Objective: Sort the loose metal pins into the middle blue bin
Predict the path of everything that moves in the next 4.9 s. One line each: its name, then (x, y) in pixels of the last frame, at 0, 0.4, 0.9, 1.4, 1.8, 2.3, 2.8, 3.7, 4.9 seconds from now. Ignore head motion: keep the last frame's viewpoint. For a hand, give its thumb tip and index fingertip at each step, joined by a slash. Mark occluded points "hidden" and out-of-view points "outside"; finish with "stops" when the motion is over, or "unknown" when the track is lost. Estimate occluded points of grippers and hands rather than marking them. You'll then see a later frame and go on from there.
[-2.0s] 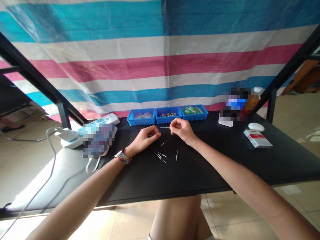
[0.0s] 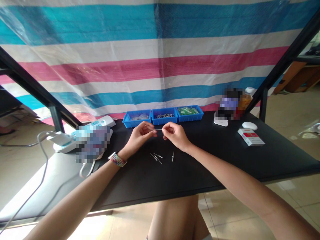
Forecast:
thin metal pin: (159, 130) (159, 131) (159, 132) (159, 130) (159, 131) (159, 132) (167, 115) hidden hidden
thin metal pin: (173, 156) (173, 156) (173, 156) (173, 156) (173, 156) (173, 156) (173, 156) hidden (159, 132)
left hand: (157, 132)/(153, 129) (156, 131)/(153, 133) (156, 129)/(153, 135) (157, 133)/(154, 131) (156, 130)/(153, 136) (156, 130)/(153, 138) (155, 130)/(152, 140) (155, 130)/(151, 141) (156, 131)/(152, 138)
right hand: (161, 130)/(164, 132) (161, 129)/(164, 133) (161, 136)/(163, 132) (161, 129)/(164, 132) (161, 132)/(164, 130) (162, 134)/(164, 133) (170, 117)/(172, 119) (173, 160)/(175, 157) (160, 135)/(164, 132)

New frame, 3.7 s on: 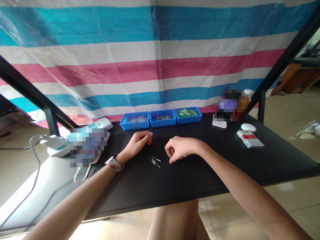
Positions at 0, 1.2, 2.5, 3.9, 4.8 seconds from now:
left hand: (153, 133)/(149, 144) (154, 134)/(150, 141) (153, 134)/(151, 140) (153, 133)/(152, 142) (157, 140)/(158, 139)
right hand: (171, 164)/(174, 160) (158, 138)/(162, 135) (160, 136)/(163, 134) (165, 134)/(161, 135) (160, 139)/(157, 133)

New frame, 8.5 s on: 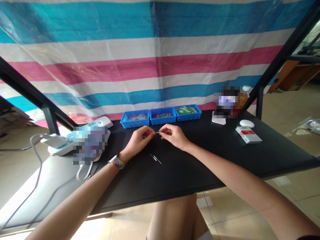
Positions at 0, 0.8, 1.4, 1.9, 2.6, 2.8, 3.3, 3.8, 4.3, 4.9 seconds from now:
thin metal pin: (158, 133) (159, 132) (158, 134) (163, 121) hidden hidden hidden hidden hidden hidden
thin metal pin: (158, 160) (158, 160) (158, 160) (158, 160) (157, 158) (158, 158) (159, 149) (161, 143) (159, 134) (158, 132)
right hand: (159, 135)/(160, 134) (161, 131)/(164, 132) (162, 136)/(164, 134) (167, 123)/(169, 122) (159, 162)/(154, 158) (161, 159)/(159, 160) (163, 148)/(159, 150) (166, 141)/(163, 142) (162, 135)/(158, 131) (161, 132)/(163, 134)

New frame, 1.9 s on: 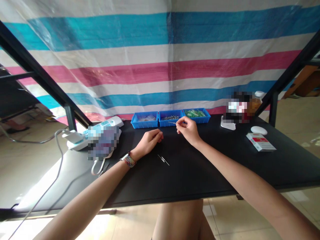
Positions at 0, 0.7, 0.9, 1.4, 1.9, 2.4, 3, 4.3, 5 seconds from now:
thin metal pin: (166, 161) (165, 158) (166, 159) (167, 150) (169, 144) (167, 136) (167, 133) hidden hidden
thin metal pin: (162, 159) (162, 159) (162, 159) (162, 159) (162, 159) (162, 159) (162, 159) (162, 159) (166, 137)
left hand: (163, 132)/(161, 140) (163, 134)/(161, 141) (163, 134)/(162, 141) (164, 134)/(161, 142) (165, 135)/(162, 142) (166, 137)/(164, 139) (165, 134)/(163, 138) (162, 131)/(159, 141) (167, 139)/(165, 138)
right hand: (175, 125)/(178, 124) (167, 162)/(163, 159) (169, 160)/(167, 160) (171, 150)/(167, 151) (174, 142)/(171, 144) (170, 136)/(167, 133) (170, 133)/(171, 136) (165, 152)/(164, 151) (168, 141)/(166, 137)

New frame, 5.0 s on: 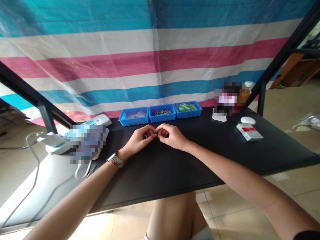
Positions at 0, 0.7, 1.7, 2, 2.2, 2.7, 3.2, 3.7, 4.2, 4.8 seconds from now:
thin metal pin: (157, 133) (156, 131) (156, 130) (157, 130) (157, 130) (161, 122) (165, 107) hidden hidden hidden
blue plastic bin for bags: (134, 117) (134, 117) (134, 117) (134, 117) (134, 117) (134, 117) (134, 117) (134, 117) (133, 117) (142, 135)
bunch of small clear plastic bags: (135, 115) (135, 115) (135, 115) (135, 115) (135, 115) (135, 115) (135, 115) (135, 115) (136, 115) (146, 133)
left hand: (157, 135)/(156, 134) (154, 129)/(151, 136) (154, 130)/(151, 136) (154, 129)/(152, 137) (153, 129)/(152, 136) (153, 130)/(151, 139) (153, 130)/(151, 139) (147, 128)/(149, 128) (136, 124)/(139, 119) (149, 141)/(152, 139)
right hand: (159, 137)/(156, 133) (159, 133)/(159, 130) (160, 129)/(161, 129) (161, 132)/(163, 129) (161, 131)/(163, 130) (165, 125)/(168, 125) (167, 110)/(167, 111) (165, 129)/(167, 132) (166, 138)/(165, 139) (169, 138)/(166, 139)

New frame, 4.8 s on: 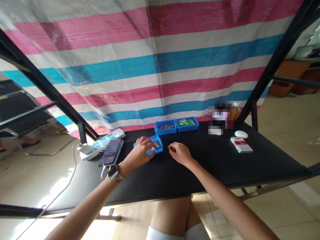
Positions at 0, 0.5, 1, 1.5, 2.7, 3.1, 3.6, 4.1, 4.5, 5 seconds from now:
blue plastic bin for bags: (150, 146) (158, 151) (171, 140) (171, 138) (139, 131) stops
blue plastic bin for pins: (166, 127) (166, 127) (166, 127) (166, 127) (165, 128) (166, 132) (167, 135) (165, 132) (183, 133) (181, 141)
bunch of small clear plastic bags: (152, 145) (158, 147) (163, 149) (168, 152) (168, 152) (168, 152) (168, 152) (168, 152) (168, 152) (175, 156)
pile of metal pins: (166, 127) (166, 127) (166, 127) (166, 127) (165, 127) (166, 132) (167, 134) (165, 133) (184, 136) (182, 143)
left hand: (155, 151)/(157, 149) (162, 154)/(161, 140) (169, 142)/(163, 133) (169, 155)/(160, 142) (145, 138)/(147, 122) (142, 136)/(150, 123) (158, 137)/(156, 141) (151, 135)/(151, 139) (162, 135)/(163, 133) (179, 165)/(177, 154)
right hand: (171, 149)/(168, 150) (173, 156)/(169, 156) (173, 139)/(170, 132) (172, 138)/(166, 133) (173, 134)/(168, 128) (172, 138)/(169, 135) (176, 135)/(176, 136) (176, 134)/(177, 130) (191, 140)/(195, 132) (187, 151)/(190, 137)

